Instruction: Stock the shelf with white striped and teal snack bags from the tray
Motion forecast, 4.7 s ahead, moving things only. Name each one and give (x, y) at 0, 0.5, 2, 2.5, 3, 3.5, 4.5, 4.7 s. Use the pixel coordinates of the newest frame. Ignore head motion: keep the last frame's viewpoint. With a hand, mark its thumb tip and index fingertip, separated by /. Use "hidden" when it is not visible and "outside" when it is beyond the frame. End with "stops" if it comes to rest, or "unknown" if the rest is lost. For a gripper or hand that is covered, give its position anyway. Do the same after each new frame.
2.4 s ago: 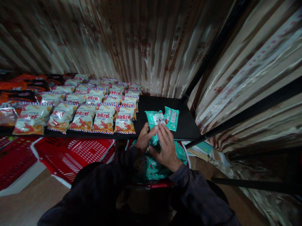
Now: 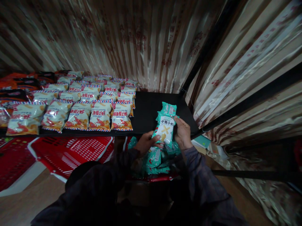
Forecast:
teal snack bag: (165, 129) (156, 118) (150, 118) (149, 112) (149, 104) (146, 94) (144, 88) (144, 88)
left hand: (162, 137)/(162, 137) (156, 126)/(154, 122) (148, 112)/(148, 113) (146, 114)/(142, 108) (146, 109)/(144, 103) (145, 101)/(142, 95) (143, 95)/(144, 92) (143, 95)/(143, 92)
right hand: (174, 116)/(173, 118) (161, 129)/(161, 124) (155, 125)/(158, 115) (153, 119)/(156, 113) (151, 112)/(154, 106) unknown

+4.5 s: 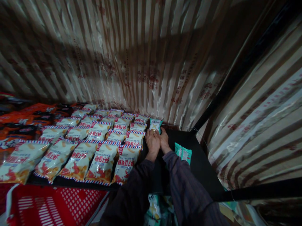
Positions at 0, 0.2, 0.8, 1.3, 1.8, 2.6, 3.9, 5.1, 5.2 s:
teal snack bag: (183, 154) (183, 154) (183, 154) (179, 158) (174, 167) (170, 181) (168, 166) (171, 165) (170, 165)
left hand: (154, 133)/(154, 128) (154, 133)/(154, 129) (154, 135)/(153, 131) (170, 152)/(171, 148) (169, 175)/(171, 163) (166, 174)/(167, 164) (167, 168)/(165, 164) (174, 177)/(172, 170) (174, 178)/(171, 170)
right hand: (155, 130)/(158, 127) (156, 130)/(158, 127) (157, 131)/(161, 126) (175, 145)/(173, 140) (185, 171)/(185, 161) (186, 178)/(184, 170) (188, 180)/(182, 176) (189, 178)/(184, 175) (190, 178)/(184, 174)

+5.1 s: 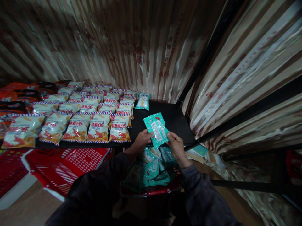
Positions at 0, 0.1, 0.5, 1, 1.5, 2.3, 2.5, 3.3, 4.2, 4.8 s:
teal snack bag: (157, 130) (157, 130) (162, 137) (165, 140) (159, 134) (160, 125) (162, 127) (156, 134) (158, 133) (161, 137)
left hand: (156, 132)/(156, 130) (156, 133)/(156, 131) (161, 139)/(160, 136) (162, 143)/(163, 140) (159, 137)/(159, 133) (155, 131)/(158, 127) (159, 134)/(162, 129) (150, 123)/(150, 126) (158, 133)/(157, 132) (160, 137)/(159, 135)
right hand: (167, 132)/(166, 133) (168, 132)/(165, 132) (171, 128)/(168, 130) (171, 128)/(171, 130) (167, 132)/(166, 127) (159, 139)/(163, 126) (160, 138)/(165, 124) (163, 136)/(161, 133) (167, 132)/(165, 130) (171, 127)/(169, 128)

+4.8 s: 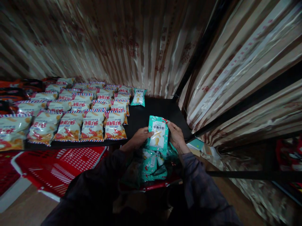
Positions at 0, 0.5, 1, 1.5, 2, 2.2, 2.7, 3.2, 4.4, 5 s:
teal snack bag: (158, 133) (149, 123) (150, 121) (151, 123) (147, 119) (144, 113) (140, 107) (139, 105) stops
left hand: (157, 133)/(156, 131) (148, 122)/(148, 122) (148, 125)/(148, 123) (148, 122)/(149, 126) (144, 122)/(142, 117) (142, 121)/(137, 113) (139, 120)/(135, 110) (138, 120)/(137, 112) stops
right hand: (167, 122)/(166, 123) (158, 133)/(158, 129) (157, 132)/(158, 128) (157, 128)/(155, 128) (152, 123)/(151, 123) (149, 118)/(148, 118) (144, 110)/(144, 112) (143, 109)/(142, 110) (141, 108)/(145, 104) (143, 108)/(145, 102)

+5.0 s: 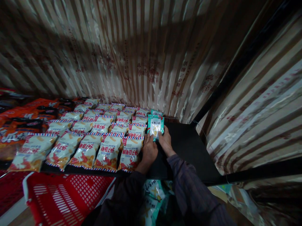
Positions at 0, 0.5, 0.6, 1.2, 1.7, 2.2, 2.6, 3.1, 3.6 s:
teal snack bag: hidden hidden hidden hidden hidden (154, 223) outside outside (159, 223)
left hand: (153, 143)/(153, 135) (152, 144)/(154, 135) (154, 145)/(155, 136) (165, 182)/(172, 173) (152, 204)/(157, 198) (150, 209)/(153, 201) (150, 210)/(154, 201) (151, 198)/(153, 199) unknown
right hand: (160, 132)/(162, 125) (160, 133)/(165, 126) (161, 135)/(166, 127) (170, 177)/(163, 163) (156, 207)/(152, 191) (157, 206)/(161, 191) (159, 211)/(164, 194) (164, 220)/(168, 193) (172, 197)/(167, 195)

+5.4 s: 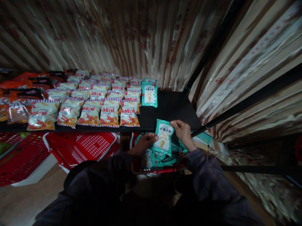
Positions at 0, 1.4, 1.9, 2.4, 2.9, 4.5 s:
teal snack bag: (163, 137) (161, 120) (156, 130) (157, 131) (157, 128) (159, 125)
left hand: (160, 138)/(159, 139) (157, 123)/(153, 121) (152, 113)/(149, 113) (153, 118)/(151, 120) (152, 114)/(151, 116) (154, 114)/(154, 116)
right hand: (172, 121)/(170, 125) (167, 129)/(166, 128) (165, 134)/(164, 133) (168, 134)/(167, 133) (170, 133)/(170, 131) (157, 141)/(151, 140)

